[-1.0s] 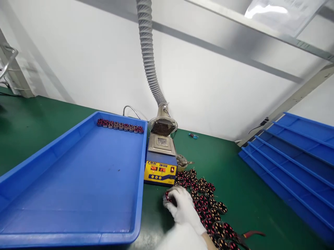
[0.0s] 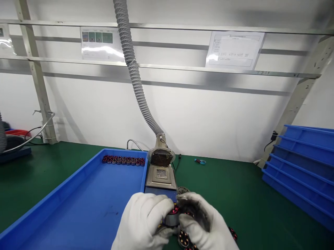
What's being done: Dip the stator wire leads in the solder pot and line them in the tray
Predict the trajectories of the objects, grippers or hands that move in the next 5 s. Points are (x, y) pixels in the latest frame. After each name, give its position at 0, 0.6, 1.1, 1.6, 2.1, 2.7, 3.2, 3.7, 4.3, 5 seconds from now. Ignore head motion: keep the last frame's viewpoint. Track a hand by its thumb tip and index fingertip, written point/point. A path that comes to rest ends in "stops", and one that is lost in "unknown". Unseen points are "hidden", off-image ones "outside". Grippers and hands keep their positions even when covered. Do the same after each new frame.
ring stator with red windings: (172, 215) (172, 221) (171, 208) (167, 214) (162, 219) (167, 215) (161, 217) (166, 215) (169, 214) (167, 221)
left hand: (177, 224)/(173, 203) (181, 237)/(174, 211) (170, 217)/(172, 199) (152, 196)/(157, 204) (166, 212)/(168, 209) (175, 233)/(175, 204) (159, 205)/(159, 203) (171, 231)/(173, 202) (148, 221)/(158, 200) (150, 215)/(152, 215)
right hand: (183, 208)/(180, 201) (199, 214)/(192, 202) (177, 206)/(167, 195) (175, 214)/(163, 197) (168, 211)/(162, 206) (172, 209)/(160, 202) (165, 210)/(158, 201) (171, 210)/(161, 201) (177, 212)/(166, 201) (181, 222)/(167, 200)

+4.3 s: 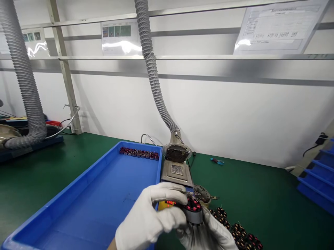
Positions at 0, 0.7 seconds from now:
ring stator with red windings: (194, 211) (192, 219)
left hand: (173, 215)/(183, 196) (177, 210)/(181, 210)
right hand: (204, 212)/(190, 198) (207, 222)/(190, 198)

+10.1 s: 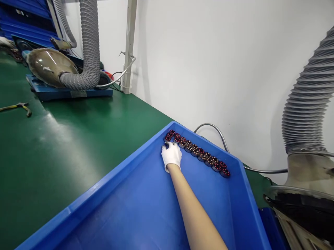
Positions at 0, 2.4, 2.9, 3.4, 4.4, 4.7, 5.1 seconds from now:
right hand: (163, 145)/(165, 143) (146, 187)/(156, 167) unknown

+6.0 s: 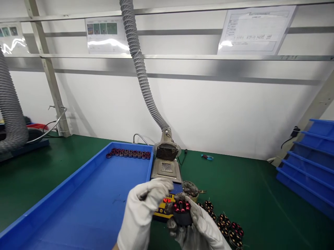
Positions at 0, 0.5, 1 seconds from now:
left hand: (168, 192)/(169, 194) (165, 204)/(172, 193) (166, 213)/(177, 202)
right hand: (189, 213)/(178, 196) (195, 210)/(181, 197) (196, 207)/(184, 199)

